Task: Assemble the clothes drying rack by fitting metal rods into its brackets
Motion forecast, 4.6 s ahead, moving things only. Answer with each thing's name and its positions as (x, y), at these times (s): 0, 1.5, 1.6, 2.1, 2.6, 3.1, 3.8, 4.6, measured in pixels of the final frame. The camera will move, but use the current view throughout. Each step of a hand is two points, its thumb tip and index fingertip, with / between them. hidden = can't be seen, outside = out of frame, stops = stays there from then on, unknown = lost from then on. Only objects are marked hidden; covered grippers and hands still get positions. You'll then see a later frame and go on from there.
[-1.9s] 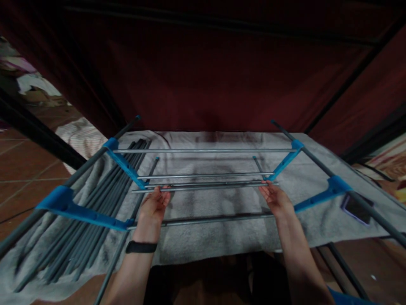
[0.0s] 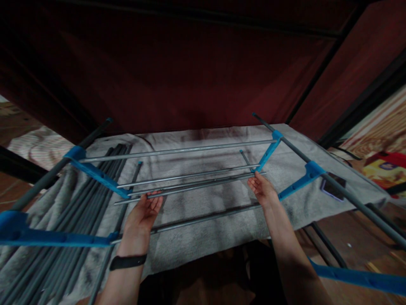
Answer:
left hand: (146, 197)/(148, 195) (132, 203)/(135, 196) (129, 203)/(134, 197) (131, 199)/(137, 198) (150, 195)/(151, 193) (164, 191)/(163, 194) (176, 199)/(179, 195) (174, 203)/(174, 196)

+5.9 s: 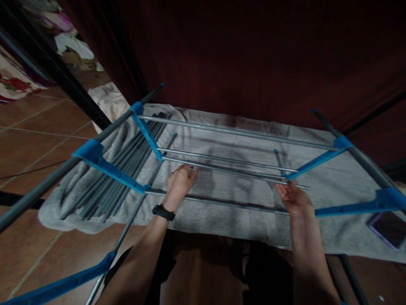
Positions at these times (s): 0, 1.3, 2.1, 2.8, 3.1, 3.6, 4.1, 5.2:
gray metal rod: (230, 172) (218, 169) (221, 171) (220, 170) (220, 170) (222, 171) stops
left hand: (195, 173)/(192, 171) (175, 161)/(176, 162) (181, 163)/(182, 162) (184, 164)/(184, 162) (186, 164)/(185, 163) (181, 162)/(181, 162) (174, 161)/(177, 161) (178, 162)/(181, 161)

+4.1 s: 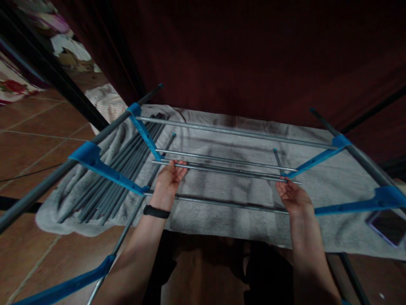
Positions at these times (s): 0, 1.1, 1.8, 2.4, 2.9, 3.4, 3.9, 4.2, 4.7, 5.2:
left hand: (173, 162)/(176, 162) (177, 162)/(179, 162) (172, 162)/(175, 162) (172, 164)/(176, 162) (179, 164)/(179, 162) (185, 166)/(185, 161) (186, 165)/(185, 164) (188, 167)/(187, 165) (187, 166)/(187, 165) (184, 165)/(183, 165)

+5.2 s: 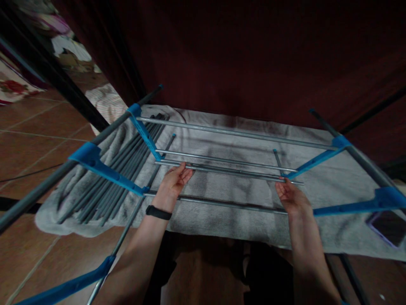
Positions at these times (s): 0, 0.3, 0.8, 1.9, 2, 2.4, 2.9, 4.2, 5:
gray metal rod: (223, 171) (227, 174) (230, 173) (231, 177) (231, 177) (231, 178) (232, 178) (227, 176) (224, 175)
left hand: (184, 166)/(183, 166) (181, 165)/(178, 167) (198, 167)/(195, 170) (202, 179)/(210, 175) (202, 179)/(210, 176) (201, 179)/(210, 176) (203, 179)/(207, 179) (204, 177)/(205, 175) (203, 175)/(204, 173)

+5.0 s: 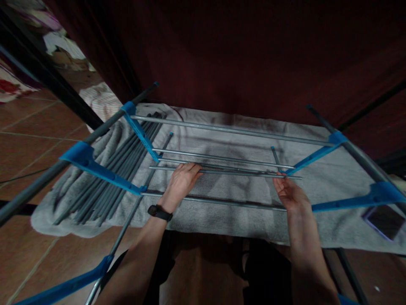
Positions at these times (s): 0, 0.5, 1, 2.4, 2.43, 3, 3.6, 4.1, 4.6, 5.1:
gray metal rod: (222, 173) (222, 172) (221, 172) (226, 169) (226, 168) (228, 166) (229, 165) (228, 167) (227, 170) (224, 175)
right hand: (284, 179)/(285, 175) (285, 178)/(286, 175) (284, 174)/(286, 174) (285, 162)/(286, 162) (285, 161)/(286, 162) (285, 159)/(285, 159) (285, 158)/(285, 159) (283, 160)/(283, 162) (280, 167)/(281, 169) (280, 176)/(280, 174)

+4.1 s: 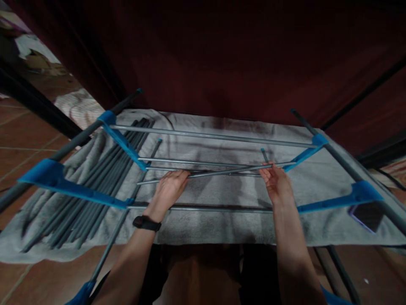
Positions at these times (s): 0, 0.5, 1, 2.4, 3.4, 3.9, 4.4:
gray metal rod: (219, 173) (218, 176) (216, 180) (214, 172) (223, 164) stops
left hand: (187, 179)/(189, 177) (187, 183)/(195, 179) (190, 184)/(198, 181) (180, 173)/(184, 170) (182, 172)/(183, 167) (181, 171)/(184, 165) (181, 167)/(184, 161)
right hand: (272, 164)/(272, 165) (270, 170)/(271, 172) (271, 179)/(271, 176) (278, 176)/(280, 178) (276, 158)/(278, 162) stops

